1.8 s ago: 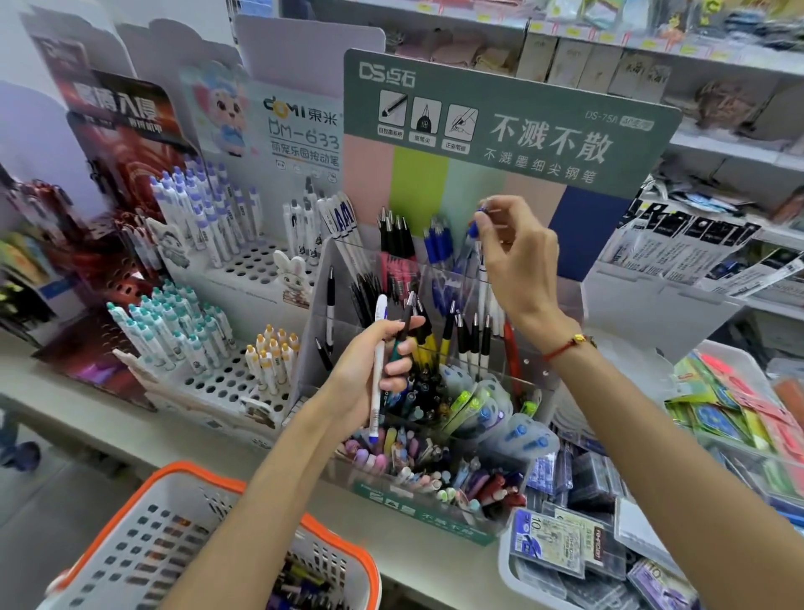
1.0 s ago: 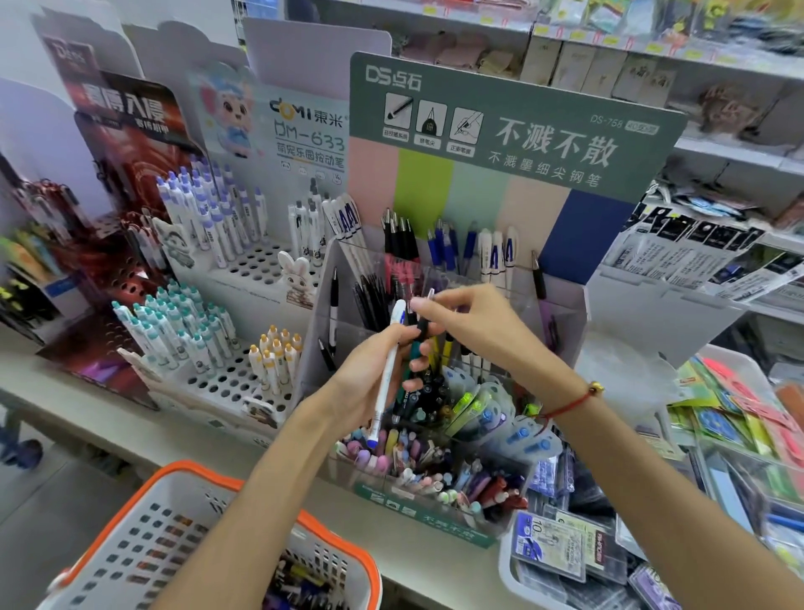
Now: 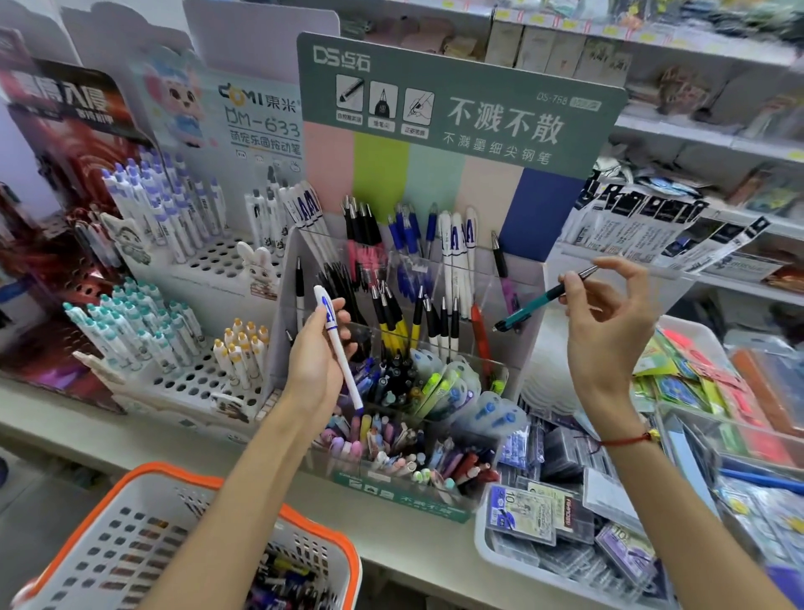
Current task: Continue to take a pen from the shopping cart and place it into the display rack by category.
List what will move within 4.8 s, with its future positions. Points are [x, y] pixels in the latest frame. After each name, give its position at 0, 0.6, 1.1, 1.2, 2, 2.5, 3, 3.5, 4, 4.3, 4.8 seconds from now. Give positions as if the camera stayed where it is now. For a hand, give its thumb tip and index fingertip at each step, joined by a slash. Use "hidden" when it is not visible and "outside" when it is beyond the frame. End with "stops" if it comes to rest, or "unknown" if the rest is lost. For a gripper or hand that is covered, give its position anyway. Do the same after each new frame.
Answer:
white pen with blue markings: [338, 348] [256, 346] [238, 358] [240, 361] [370, 315] [526, 218] [463, 260] hidden hidden hidden hidden
teal and black pen: [543, 299] [385, 306] [304, 351] [302, 364] hidden hidden hidden hidden hidden hidden hidden
black and white pen: [299, 296] [299, 296] [299, 296] [299, 296] [299, 296] [299, 296] [299, 296] [299, 296] [297, 300] [291, 310] [387, 258]
left hand: [324, 306]/[351, 300] [235, 308]/[256, 300] [219, 320]/[238, 314] [220, 324]/[239, 316] [381, 327]/[375, 313] [358, 331]/[353, 301] [344, 334]/[356, 310] [272, 316]/[261, 295] [275, 310]/[277, 302] [280, 309]/[277, 303] [368, 295]/[370, 277]
right hand: [571, 271]/[597, 262] [406, 277]/[420, 270] [300, 314]/[307, 310] [285, 328]/[291, 327] [375, 305]/[370, 298] [565, 192]/[559, 193] [457, 216]/[464, 218] [313, 285]/[300, 280] [298, 297]/[316, 268] [283, 292]/[290, 286] [404, 239]/[408, 222]

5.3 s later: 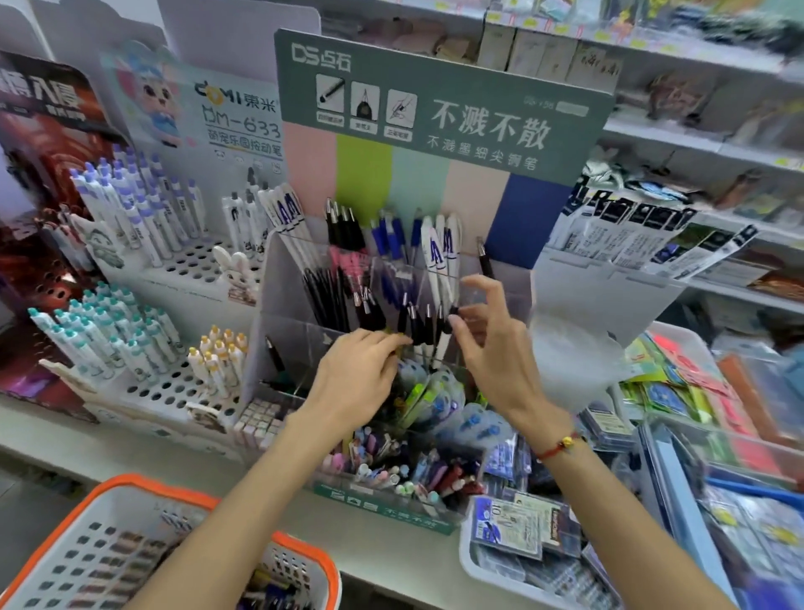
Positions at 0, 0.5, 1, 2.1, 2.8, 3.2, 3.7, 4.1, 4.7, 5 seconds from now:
left hand: [393, 352]/[408, 333] [392, 350]/[411, 328] [154, 519]/[157, 491] outside outside outside outside outside outside outside
right hand: [451, 317]/[460, 284] [432, 330]/[421, 297] [246, 483]/[236, 484] outside outside outside outside outside outside outside

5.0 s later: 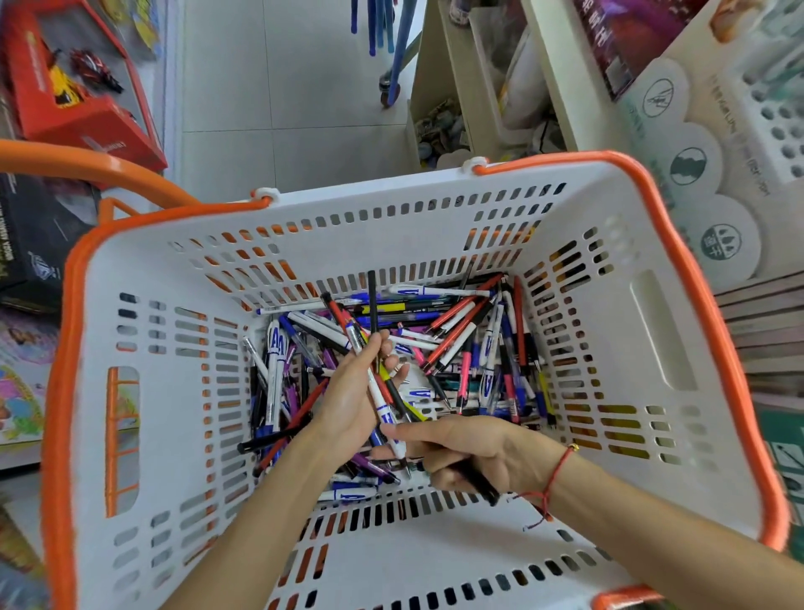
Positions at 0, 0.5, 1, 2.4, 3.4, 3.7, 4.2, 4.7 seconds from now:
white pen with blue markings: [378, 396] [427, 435] [408, 420] [378, 374] hidden hidden [377, 352] [343, 333]
red pen: [348, 333] [337, 344] [341, 379] [355, 367] [383, 423] [404, 416] [451, 332] [392, 356]
yellow and black pen: [421, 418] [476, 357] [450, 344] [511, 277] [399, 366] [408, 372] [484, 319] [420, 359]
yellow and black pen: [364, 370] [356, 371] [338, 410] [364, 396] [380, 441] [407, 430] [445, 358] [370, 354]
slim black pen: [373, 308] [362, 316] [379, 348] [427, 319] [339, 465] [342, 477] [330, 431] hidden
slim black pen: [477, 480] [579, 399] [543, 394] hidden hidden hidden hidden [479, 448]
left hand: [382, 335]/[397, 336] [364, 337]/[376, 339] [370, 391]/[389, 395] [387, 371]/[396, 380] [411, 444]/[423, 452] [413, 452]/[425, 465] [373, 374]/[397, 378] [348, 323]/[371, 312]
right hand: [378, 435]/[395, 451] [471, 426]/[484, 432] [441, 393]/[460, 408] [469, 326]/[483, 327] [408, 431]/[402, 413] [427, 423]/[422, 413] [488, 360]/[506, 374] [399, 390]/[396, 407]

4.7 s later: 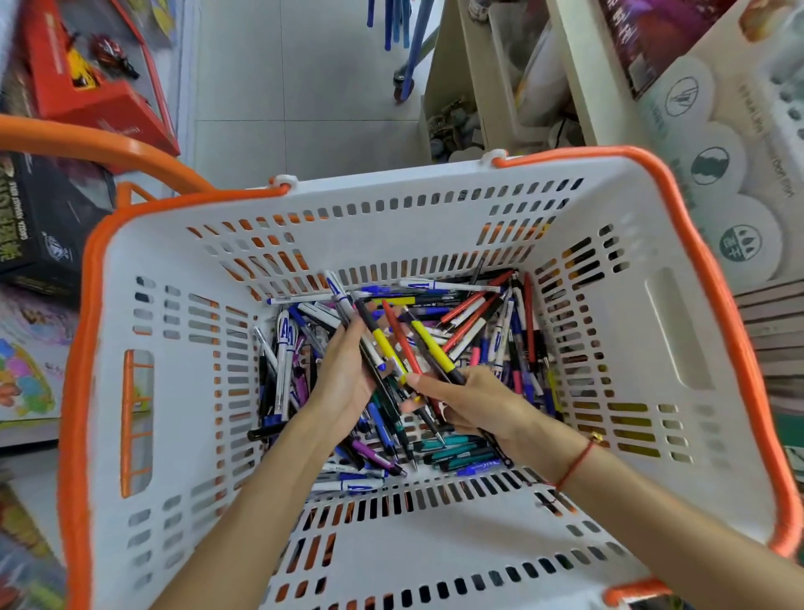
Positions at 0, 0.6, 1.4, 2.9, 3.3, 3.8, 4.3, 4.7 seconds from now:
white pen with blue markings: [356, 322] [364, 324] [361, 304] [421, 356] [423, 384] [421, 445] [448, 443] [582, 386]
red pen: [404, 346] [398, 373] [359, 400] [442, 457] [441, 462] [439, 450] [464, 448] [602, 397]
yellow and black pen: [433, 350] [418, 359] [434, 337] [454, 437] [453, 450] [452, 467] [536, 451] [640, 432]
yellow and black pen: [383, 342] [385, 359] [368, 398] hidden hidden hidden hidden hidden
slim black pen: [490, 440] [483, 443] [420, 361] hidden hidden hidden hidden hidden
left hand: [361, 312]/[383, 302] [380, 314]/[372, 317] [389, 310]/[394, 325] [449, 370]/[458, 368] [485, 411]/[467, 426] [475, 429]/[476, 434] [499, 438]/[503, 473] [677, 422]/[666, 435]
right hand: [412, 379]/[408, 396] [407, 384]/[417, 400] [409, 349]/[410, 384] [415, 316]/[401, 312] [419, 323]/[409, 344] [426, 370]/[419, 394] [429, 361]/[415, 359] [615, 299]/[568, 316]

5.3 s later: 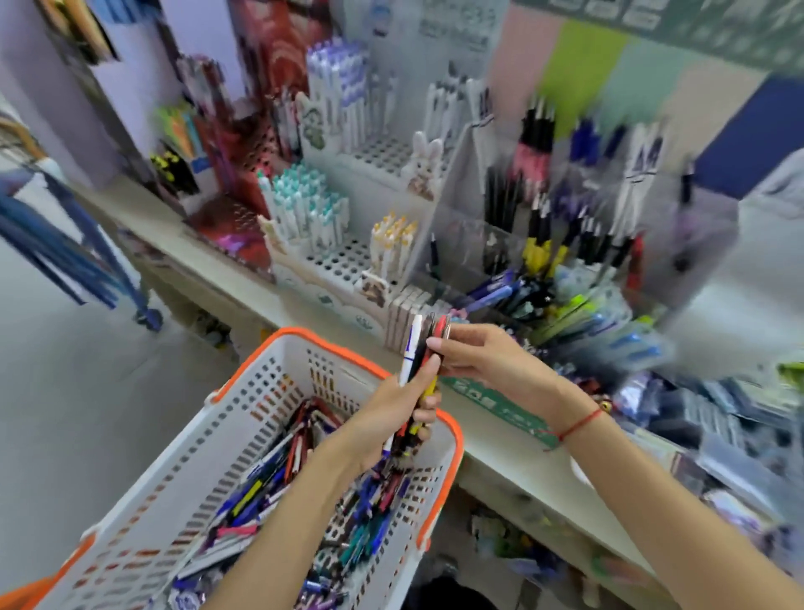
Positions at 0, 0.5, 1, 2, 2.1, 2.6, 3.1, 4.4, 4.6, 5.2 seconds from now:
white pen with blue markings: [410, 355] [495, 319] [490, 305] [466, 267] [442, 262] [431, 273] [487, 270] [551, 291] [514, 275] [480, 270]
red pen: [435, 346] [519, 309] [501, 301] [480, 261] [454, 255] [445, 256] [511, 260] [640, 256] stops
yellow and black pen: [428, 387] [512, 356] [631, 209] hidden hidden hidden hidden hidden hidden hidden
yellow and black pen: hidden hidden hidden hidden hidden [453, 256] hidden [583, 284] [631, 243] [564, 231]
slim black pen: hidden hidden [513, 302] [529, 246] [558, 203] [504, 203] hidden hidden hidden hidden
slim black pen: hidden hidden hidden hidden hidden hidden [508, 231] [586, 255] [531, 242] [498, 243]
left hand: [446, 357]/[450, 378] [536, 321]/[535, 352] [520, 276]/[532, 285] [492, 238]/[506, 249] [465, 233]/[478, 241] [446, 243]/[472, 252] [517, 248]/[528, 257] [592, 277]/[611, 283] [545, 256]/[561, 253] [493, 251]/[502, 261]
right hand: [428, 344]/[415, 346] [543, 299]/[535, 327] [662, 191]/[679, 164] [561, 203]/[565, 198] [596, 169]/[612, 154] [511, 192]/[519, 183] [521, 220]/[527, 224] [602, 247]/[594, 246] [660, 217]/[662, 197] [568, 205]/[578, 183]

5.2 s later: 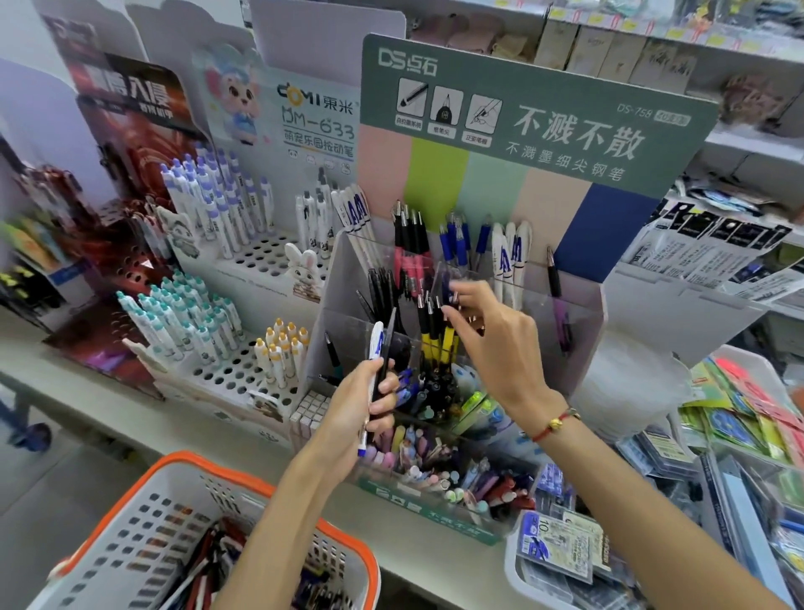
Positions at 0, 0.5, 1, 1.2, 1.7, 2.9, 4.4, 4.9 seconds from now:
white pen with blue markings: [369, 384] [379, 370] [327, 380] [330, 378] [399, 319] [519, 269] hidden hidden
slim black pen: [384, 352] [403, 341] [424, 284] [406, 304] hidden hidden hidden hidden
left hand: [381, 359]/[390, 373] [401, 348]/[415, 350] [343, 351]/[359, 343] [340, 350]/[364, 343] [396, 335]/[409, 318] [460, 315]/[469, 271] outside outside
right hand: [446, 307]/[452, 286] [413, 314]/[417, 285] [441, 252]/[461, 230] [402, 283]/[408, 257] [394, 296]/[394, 272] [519, 252]/[520, 219] outside outside

